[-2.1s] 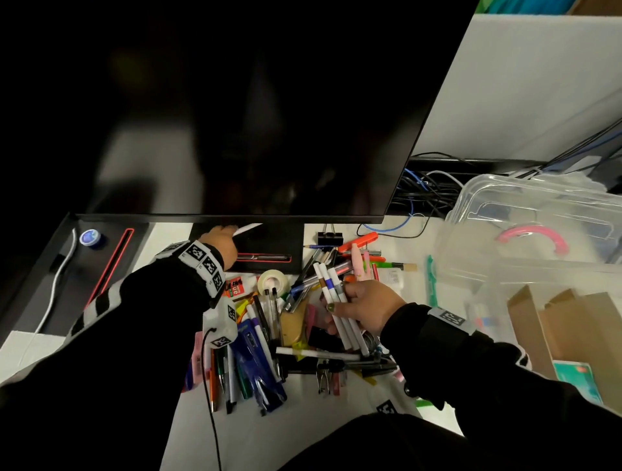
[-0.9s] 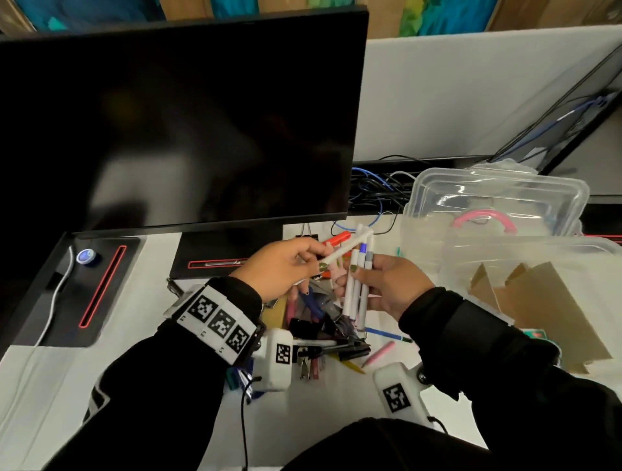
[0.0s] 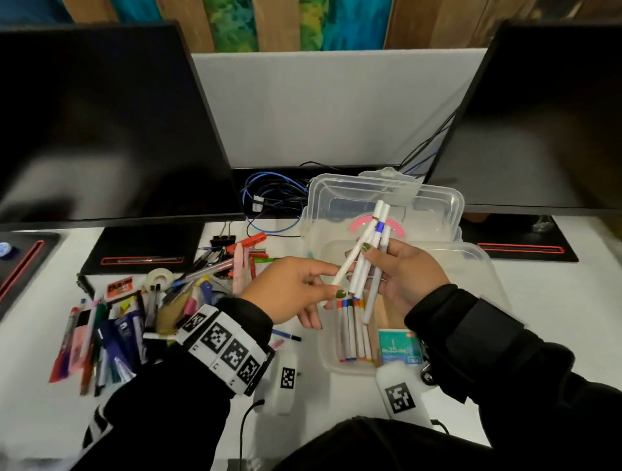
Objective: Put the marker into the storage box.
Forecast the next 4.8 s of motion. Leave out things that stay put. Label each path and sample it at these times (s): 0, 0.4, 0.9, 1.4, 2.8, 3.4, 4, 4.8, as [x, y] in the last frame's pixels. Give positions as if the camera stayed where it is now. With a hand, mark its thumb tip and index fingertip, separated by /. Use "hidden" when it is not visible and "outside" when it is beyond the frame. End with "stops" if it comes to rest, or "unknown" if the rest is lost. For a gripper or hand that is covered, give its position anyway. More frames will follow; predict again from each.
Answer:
bunch of white markers with blue band: [371, 257] [374, 277] [366, 294] [351, 313] hidden [348, 331] hidden hidden
white marker with brown band: [356, 251] [360, 266] [351, 284] [341, 316] hidden [335, 330] hidden hidden
left hand: [339, 288]/[352, 267] [361, 293]/[360, 246] [357, 300]/[354, 263] [337, 291]/[342, 248] [326, 322]/[342, 252] [310, 294]/[315, 252] [180, 334]/[191, 315] [160, 327]/[170, 320]
right hand: [362, 251]/[355, 247] [363, 260]/[356, 256] [349, 277]/[346, 278] [338, 308]/[344, 302] unknown

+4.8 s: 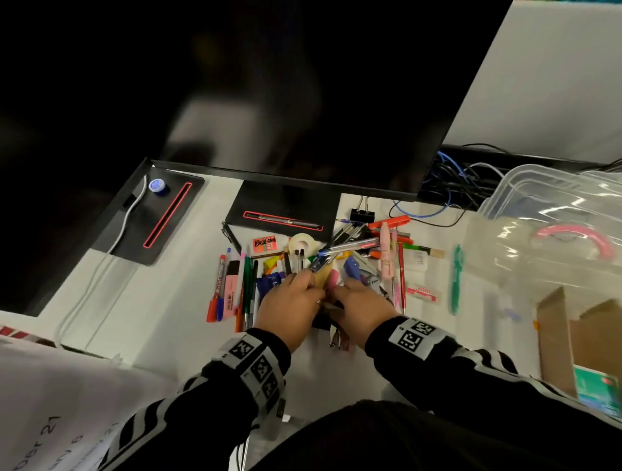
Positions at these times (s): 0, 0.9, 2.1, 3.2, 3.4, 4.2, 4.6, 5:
bunch of white markers with pink and purple bands: hidden [332, 301] [314, 283] [284, 289] [284, 287] [339, 281] [360, 281] [427, 272]
white marker with black band: hidden hidden hidden [261, 297] [261, 295] [300, 266] [346, 276] [406, 263]
left hand: [319, 297]/[322, 291] [249, 281]/[244, 282] [305, 292]/[308, 288] [263, 305]/[260, 305] [266, 303]/[261, 305] [296, 283]/[297, 277] [344, 287]/[341, 279] [410, 293]/[402, 261]
right hand: [327, 307]/[326, 293] [338, 307]/[342, 304] [314, 272]/[309, 276] [288, 274]/[296, 280] [289, 292]/[298, 292] [328, 281]/[319, 268] [342, 274]/[337, 270] [403, 263]/[392, 258]

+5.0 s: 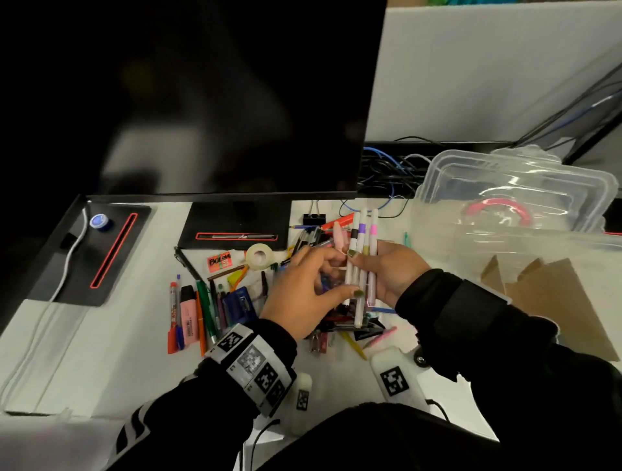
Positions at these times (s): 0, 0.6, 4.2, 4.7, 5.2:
bunch of white markers with pink and purple bands: [366, 262] [517, 253] [473, 325] stops
white marker with black band: [351, 257] [499, 254] [470, 326] stops
left hand: [357, 285]/[346, 256] [505, 318]/[501, 267] [475, 318]/[475, 283] [472, 326]/[472, 283] [470, 324]/[470, 270]
right hand: [349, 258]/[340, 255] [488, 250]/[477, 246] unknown

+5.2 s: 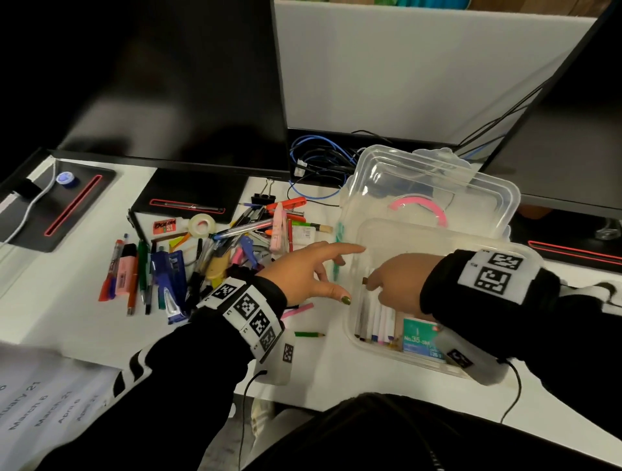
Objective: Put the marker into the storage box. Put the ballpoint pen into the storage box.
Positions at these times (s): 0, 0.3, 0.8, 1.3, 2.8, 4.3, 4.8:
bunch of clear ballpoint pens with black caps: hidden hidden [199, 252] [203, 253] [206, 236] [273, 249] [265, 237]
clear ballpoint pen with blue cap: [243, 229] [243, 229] [243, 229] [243, 229] [243, 229] [227, 220] [241, 237]
clear ballpoint pen with black cap: hidden hidden hidden hidden hidden [233, 225] [242, 239]
left hand: [351, 296]/[363, 249] [266, 267]/[277, 258] [183, 274]/[188, 271] [207, 282]/[204, 268] [196, 230]/[194, 208] [208, 236]/[210, 233] [227, 253]/[229, 250]
right hand: [382, 289]/[376, 279] [323, 248]/[335, 250] [253, 283]/[249, 284] [200, 279]/[202, 265] [221, 253]/[213, 262] [270, 254]/[268, 252] [257, 235]/[251, 232]

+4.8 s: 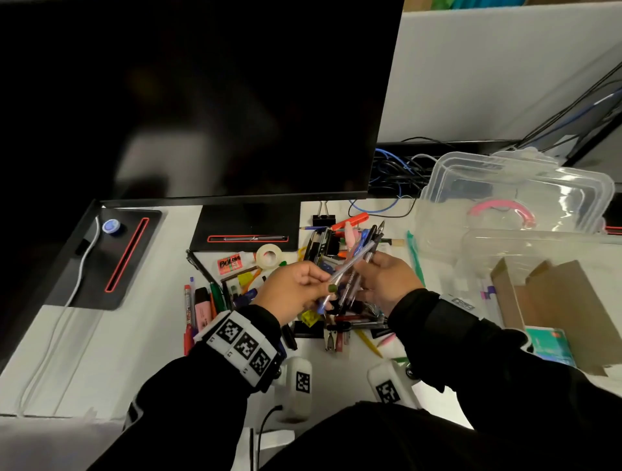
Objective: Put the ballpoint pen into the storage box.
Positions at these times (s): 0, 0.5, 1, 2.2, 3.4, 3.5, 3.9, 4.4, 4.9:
bunch of clear ballpoint pens with black caps: [361, 264] [390, 261] [406, 272] [522, 291] [481, 315] [479, 316] stops
clear ballpoint pen with blue cap: [345, 269] [373, 267] [397, 277] [508, 298] [474, 312] [472, 313] [480, 325] [485, 317] [493, 321]
clear ballpoint pen with black cap: [342, 270] [340, 244] [371, 296] [503, 301] [470, 314] stops
left hand: [331, 288]/[330, 283] [317, 266]/[327, 268] [355, 277]/[355, 271] [490, 266]/[489, 256] [473, 278]/[477, 250] stops
right hand: [355, 264]/[347, 261] [381, 259]/[375, 256] [394, 275]/[383, 271] [506, 294]/[501, 293] [485, 285]/[481, 293] [487, 287]/[477, 292] [470, 310]/[465, 292] [498, 314]/[488, 304] [501, 310]/[488, 307]

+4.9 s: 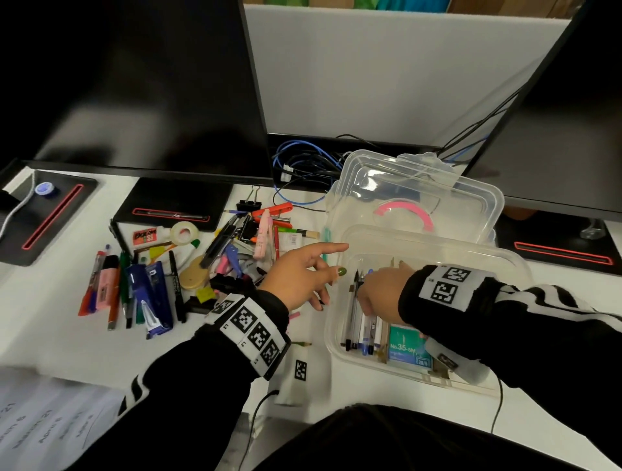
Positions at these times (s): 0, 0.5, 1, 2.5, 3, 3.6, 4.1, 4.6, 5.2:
black pens: [177, 286] [177, 286] [177, 286] [177, 268] [194, 252] [214, 253] [304, 239] [377, 282] [387, 294]
green pen: [124, 282] [124, 282] hidden [146, 269] [139, 250] [206, 239] [282, 235] [355, 271] [368, 286]
left hand: [339, 269]/[350, 243] [269, 269]/[285, 260] [136, 262]/[140, 253] [153, 282]/[136, 293] [141, 260]/[135, 271] [208, 261]/[206, 265] [261, 251]/[274, 238] [339, 260]/[355, 248] [364, 277]/[381, 272]
right hand: [369, 304]/[365, 301] [300, 238]/[295, 245] [192, 296]/[180, 292] [174, 266]/[161, 259] [184, 244]/[183, 241] [206, 245]/[201, 247] [300, 222]/[293, 222] [363, 260]/[356, 261] [375, 274]/[369, 275]

